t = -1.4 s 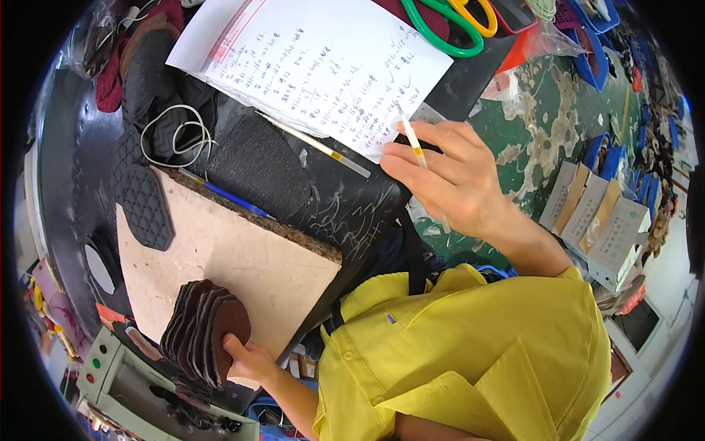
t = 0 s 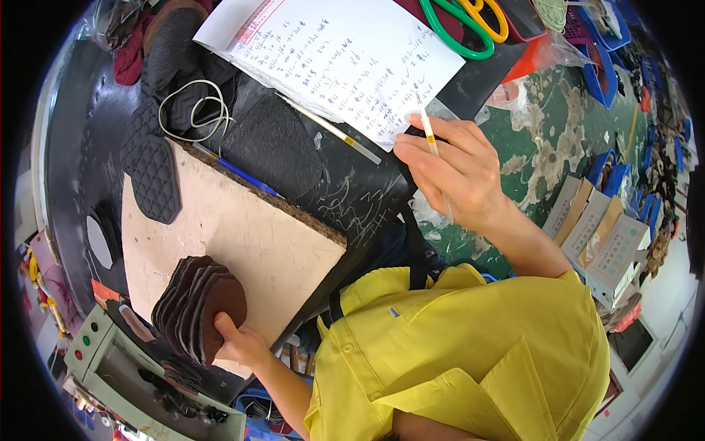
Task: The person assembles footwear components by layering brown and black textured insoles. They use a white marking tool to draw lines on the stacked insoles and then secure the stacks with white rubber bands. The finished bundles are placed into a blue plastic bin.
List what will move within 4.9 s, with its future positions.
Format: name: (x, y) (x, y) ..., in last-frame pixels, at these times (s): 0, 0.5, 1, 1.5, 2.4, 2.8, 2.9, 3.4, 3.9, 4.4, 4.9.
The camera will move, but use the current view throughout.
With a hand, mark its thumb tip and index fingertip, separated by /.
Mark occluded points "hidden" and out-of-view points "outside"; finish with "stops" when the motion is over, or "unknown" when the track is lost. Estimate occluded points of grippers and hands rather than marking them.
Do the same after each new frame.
white marking pen: (436, 157) (405, 191) hidden hidden (134, 258) (119, 244) (118, 262) (203, 348) (214, 349) (212, 336) (215, 323)
stack of brown quilted insoles: (199, 310) (210, 297) (227, 315) (229, 287) (157, 272) (155, 271) (148, 286) stops
stack of brown quilted insoles: (183, 372) (183, 372) (183, 372) (183, 372) (186, 371) (189, 374) (188, 376) (220, 378) (226, 379) (227, 365) (223, 362)
left hand: (205, 313)/(198, 306) (220, 314)/(185, 306) (212, 351)/(205, 307) (210, 332)/(193, 308) (188, 374)/(180, 367) (193, 375)/(179, 373) (194, 378)/(177, 377) (249, 356)/(192, 364) (247, 351)/(183, 386) (234, 345)/(183, 360) (232, 352)/(183, 350)
right hand: (414, 158)/(406, 148) (378, 223)/(352, 168) (237, 351)/(201, 299) (213, 313)/(200, 275) (141, 296)/(142, 263) (139, 277)/(122, 244) (134, 288)/(114, 268) (255, 377)/(191, 364) (256, 378)/(198, 364) (259, 380)/(201, 351) (255, 379)/(192, 334)

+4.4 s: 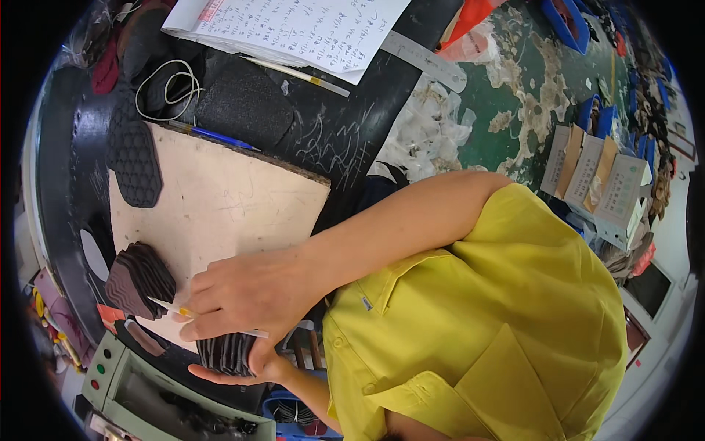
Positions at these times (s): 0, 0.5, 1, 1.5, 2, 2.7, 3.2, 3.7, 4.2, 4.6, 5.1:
white marking pen: (207, 319) (205, 298) (206, 299) (210, 261) (251, 251) (227, 289) (235, 290) (227, 299) (227, 301) (233, 284) (250, 304)
stack of brown quilted insoles: (227, 351) (218, 346) (224, 340) (214, 311) (239, 272) (230, 297) (228, 297) (225, 287) (221, 275) (219, 249) (227, 272)
left hand: (237, 333)/(189, 360) (235, 339)/(185, 347) (215, 370)/(167, 349) (252, 355)/(168, 324) (254, 335)/(180, 292) (269, 321)/(199, 327) (258, 334)/(205, 326) (228, 343)/(218, 311) (226, 333)/(216, 305) (234, 330)/(224, 304) (231, 335)/(222, 308)
right hand: (265, 364)/(196, 335) (257, 361)/(180, 311) (262, 342)/(190, 320) (261, 308)/(180, 270) (239, 313)/(196, 250) (228, 325)/(218, 294) (225, 310)/(225, 297) (270, 338)/(191, 291) (244, 332)/(184, 280) (224, 307)/(190, 262) (249, 323)/(191, 282)

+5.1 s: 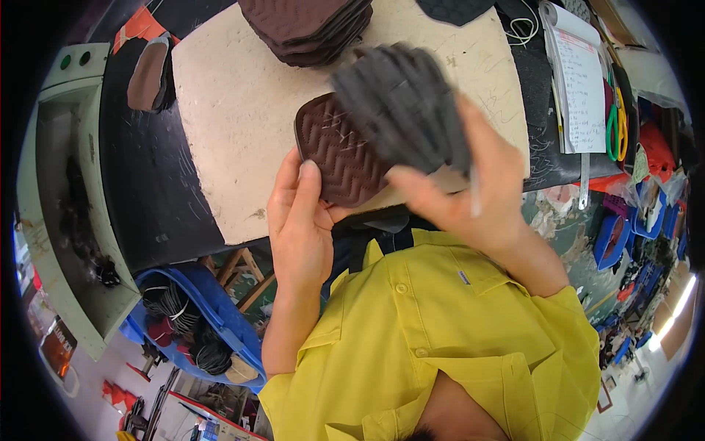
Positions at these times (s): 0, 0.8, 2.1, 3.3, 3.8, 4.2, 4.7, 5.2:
white marking pen: (474, 171) hidden (448, 209) (443, 167) (447, 162) (453, 159) stops
stack of brown quilted insoles: (386, 121) (395, 166) (313, 174) (302, 184) (307, 178) stops
left hand: (309, 168)/(318, 137) (422, 204)/(328, 102) (359, 223)/(318, 186) (322, 214)/(293, 182) (330, 212)/(311, 179) (329, 203)/(315, 180) (335, 208)/(317, 174) (337, 204)/(329, 174)
right hand: (393, 180)/(432, 86) (412, 226)/(439, 50) (405, 216)/(387, 210) (397, 188)/(391, 191) (395, 184)/(392, 188) (412, 182)/(406, 183) stops

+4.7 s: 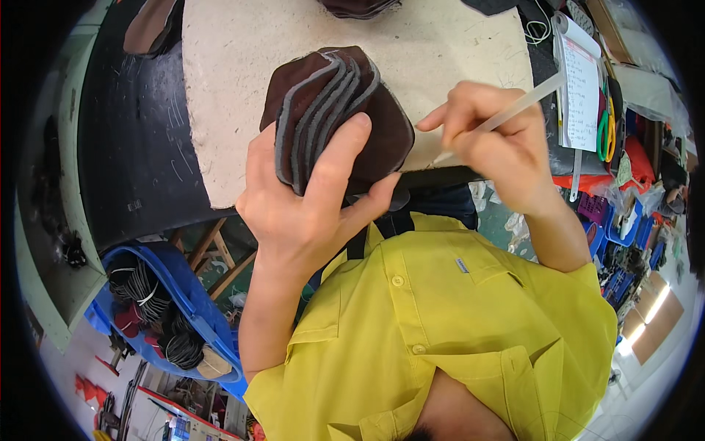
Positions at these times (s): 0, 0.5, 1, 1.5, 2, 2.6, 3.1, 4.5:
white marking pen: (501, 117) (496, 122) (460, 148) (470, 140) (435, 120) (450, 108) (457, 94) (433, 76)
stack of brown quilted insoles: (336, 121) (338, 119) (334, 114) (337, 117) (343, 116) (342, 119) (346, 116) (349, 137)
left hand: (355, 165)/(357, 113) (358, 160)/(371, 115) (326, 152)/(365, 111) (378, 169)/(320, 117) (376, 155)/(301, 109) (378, 154)/(294, 108) (377, 157)/(283, 101) (343, 182)/(333, 162)
right hand: (451, 140)/(445, 134) (452, 139)/(445, 138) (428, 149)/(422, 146) (440, 148)/(436, 148) (383, 127)/(374, 118) (393, 117)/(379, 116) (403, 100)/(389, 101) (382, 93)/(371, 95)

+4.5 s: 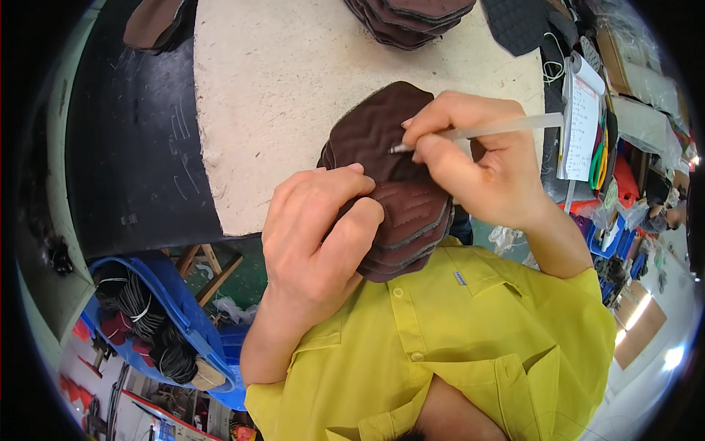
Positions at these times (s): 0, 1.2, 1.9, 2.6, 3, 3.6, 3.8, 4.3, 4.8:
white marking pen: (476, 131) (510, 121) (469, 141) (479, 129) (491, 126) (463, 124) (450, 135) (464, 130) (482, 118)
stack of brown quilted insoles: (386, 180) (391, 161) (388, 189) (390, 188) (388, 182) (383, 198) stops
left hand: (375, 223)/(371, 207) (348, 198)/(378, 140) (385, 243)/(387, 200) (386, 240)/(387, 194) (379, 216)/(388, 163) (378, 255)/(383, 202) (377, 254)/(383, 202) (379, 253)/(385, 199) (381, 253)/(383, 193)
right hand: (425, 140)/(411, 140) (470, 118)/(456, 125) (425, 150)/(409, 148) (434, 135)/(419, 135) (446, 126)/(437, 130) (421, 139)/(406, 142) (415, 143)/(401, 142) (420, 143)/(407, 143) (439, 125)/(422, 129)

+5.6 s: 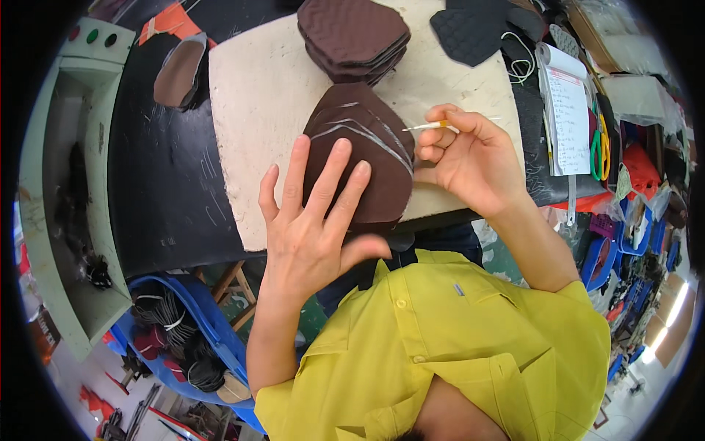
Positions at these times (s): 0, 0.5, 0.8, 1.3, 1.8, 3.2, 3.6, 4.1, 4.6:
white marking pen: (446, 123) (372, 179) (359, 183) (358, 158) (376, 171) (407, 37) (430, 100) (463, 134) (496, 175)
stack of brown quilted insoles: (354, 39) (354, 39) (354, 39) (354, 39) (354, 39) (346, 44) (378, 126) (391, 150) (386, 152)
stack of brown quilted insoles: (358, 157) (319, 171) (293, 182) (252, 179) (292, 191) (169, 203) stops
left hand: (366, 230)/(359, 170) (348, 220)/(330, 164) (313, 209)/(275, 161) (287, 214)/(222, 165) (385, 255)/(251, 142) (342, 60)/(305, 8) (401, 158)/(302, 64) (406, 192)/(396, 141) (416, 206)/(406, 166)
right hand: (459, 112)/(432, 112) (371, 169)/(363, 131) (358, 188)/(353, 169) (354, 244)/(342, 130) (364, 234)/(372, 135) (366, 61)/(373, 5) (403, 152)/(418, 57) (535, 138)/(517, 97) (462, 186)/(454, 180)

